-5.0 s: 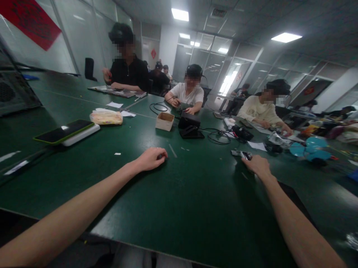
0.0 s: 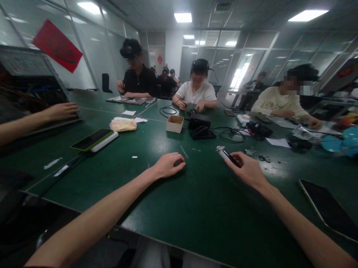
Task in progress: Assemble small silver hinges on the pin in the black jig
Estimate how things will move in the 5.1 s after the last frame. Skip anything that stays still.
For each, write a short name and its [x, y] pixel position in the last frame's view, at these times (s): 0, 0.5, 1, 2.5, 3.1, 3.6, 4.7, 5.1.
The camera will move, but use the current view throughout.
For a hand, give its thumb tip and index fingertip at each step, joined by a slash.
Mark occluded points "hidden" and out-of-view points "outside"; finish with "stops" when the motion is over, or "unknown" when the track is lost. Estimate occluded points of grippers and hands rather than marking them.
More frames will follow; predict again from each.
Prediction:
black and silver jig with pin: [231, 160] [206, 183] [194, 196] [190, 194] stops
bunch of small silver hinges and washers: [257, 156] [257, 156] [257, 156] [249, 154] hidden hidden [230, 178] [230, 178]
left hand: [184, 165]/[183, 164] [193, 173]/[189, 174] [191, 175]/[192, 177] [189, 174]/[187, 174] stops
right hand: [226, 161]/[229, 158] [201, 183]/[202, 181] [202, 179]/[204, 183] [251, 144]/[258, 145] [235, 150]/[237, 146] [223, 164]/[222, 157] [248, 164]/[245, 165] [248, 176]/[244, 176]

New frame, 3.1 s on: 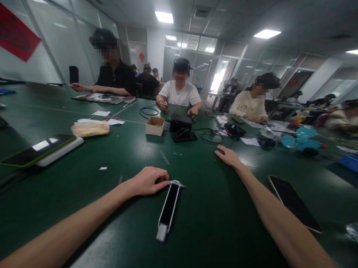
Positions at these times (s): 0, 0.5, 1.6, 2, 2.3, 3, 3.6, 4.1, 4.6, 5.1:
black and silver jig with pin: [169, 207] [168, 204] [170, 207] [169, 206] [169, 206] [171, 206] [172, 208] [172, 210] stops
right hand: [215, 151]/[216, 147] [204, 168]/[203, 160] [227, 165]/[224, 166] [227, 177]/[224, 178] [225, 177]/[224, 179] [223, 175]/[228, 179] [184, 187]/[179, 183] [182, 189]/[178, 186] [182, 189]/[179, 186] [190, 186]/[186, 180]

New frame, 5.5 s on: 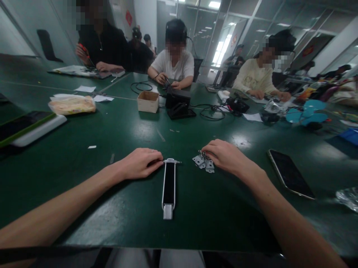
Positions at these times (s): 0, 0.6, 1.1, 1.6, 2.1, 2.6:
tiny metal washer: hidden [201, 152] [190, 158] [180, 162] [179, 163] [176, 162]
right hand: [206, 153]/[201, 153] [203, 151]/[203, 154] [194, 161]/[192, 163] [183, 164]/[184, 168] [182, 165]/[182, 167] [178, 165]/[176, 162]

